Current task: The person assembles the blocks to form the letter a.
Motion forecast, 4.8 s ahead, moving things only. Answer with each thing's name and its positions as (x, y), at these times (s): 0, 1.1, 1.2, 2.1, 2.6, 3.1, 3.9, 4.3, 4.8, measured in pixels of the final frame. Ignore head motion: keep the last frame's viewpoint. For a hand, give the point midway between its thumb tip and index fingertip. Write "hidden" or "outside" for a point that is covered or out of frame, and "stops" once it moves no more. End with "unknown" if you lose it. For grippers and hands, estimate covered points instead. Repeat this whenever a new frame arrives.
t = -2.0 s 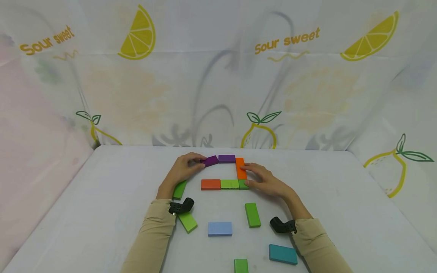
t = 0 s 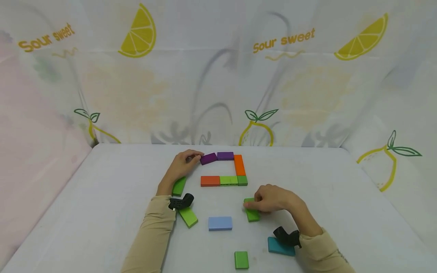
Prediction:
green rectangular block: (252, 210) (252, 210) (252, 210) (250, 205) (249, 200) (247, 198) (246, 195) stops
right hand: (250, 209) (251, 209) (251, 209) (248, 205) (246, 201) (245, 199) (245, 195) stops

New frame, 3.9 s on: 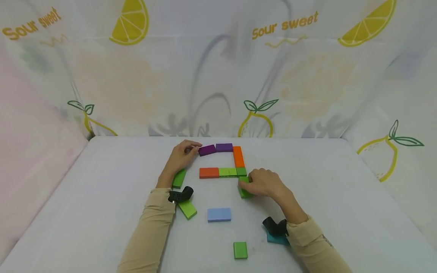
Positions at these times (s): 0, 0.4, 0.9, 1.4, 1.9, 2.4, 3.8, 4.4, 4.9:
left hand: (195, 147) (195, 147) (195, 146) (195, 146) (195, 146) (195, 146) (193, 144) (192, 145) (181, 159)

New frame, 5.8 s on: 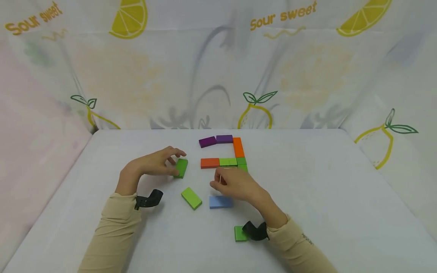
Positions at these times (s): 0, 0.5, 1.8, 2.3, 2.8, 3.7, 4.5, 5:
green rectangular block: (180, 168) (181, 169) (185, 171) (187, 172) (188, 174) (191, 176) stops
lime green rectangular block: (191, 198) (191, 198) (191, 198) (192, 198) (192, 198) (196, 197) (202, 195) (204, 193)
left hand: (177, 166) (177, 169) (182, 172) (185, 172) (186, 173) (189, 175) (192, 175) (194, 175)
right hand: (211, 186) (197, 193) (191, 205) (193, 202) (194, 203) (200, 202) (204, 200) (207, 198)

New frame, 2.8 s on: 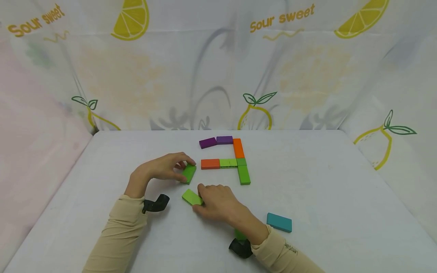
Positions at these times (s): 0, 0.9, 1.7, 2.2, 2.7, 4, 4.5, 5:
green rectangular block: (188, 174) (191, 176) (194, 175) (195, 175) (195, 175) (196, 175) (200, 171) (200, 171)
lime green rectangular block: (193, 199) (196, 198) (202, 195) (204, 193) (205, 193) stops
light blue rectangular block: (224, 204) (224, 204) (224, 204) (224, 204) (224, 204) (224, 204) (224, 204) (233, 209)
left hand: (186, 174) (189, 175) (192, 176) (194, 175) (193, 176) (196, 172) (203, 188) (207, 199)
right hand: (194, 203) (200, 202) (204, 200) (207, 198) (208, 198) (207, 198) (215, 201) (221, 208)

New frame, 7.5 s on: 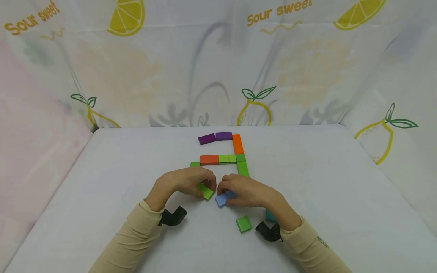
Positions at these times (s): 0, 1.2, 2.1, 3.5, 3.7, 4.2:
small green square block: (244, 224) (244, 224) (244, 224) (243, 224) (243, 222) (242, 210)
left hand: (203, 196) (201, 194) (201, 193) (218, 194) stops
right hand: (219, 201) (216, 195) (215, 195) (242, 227) (242, 224) (242, 215)

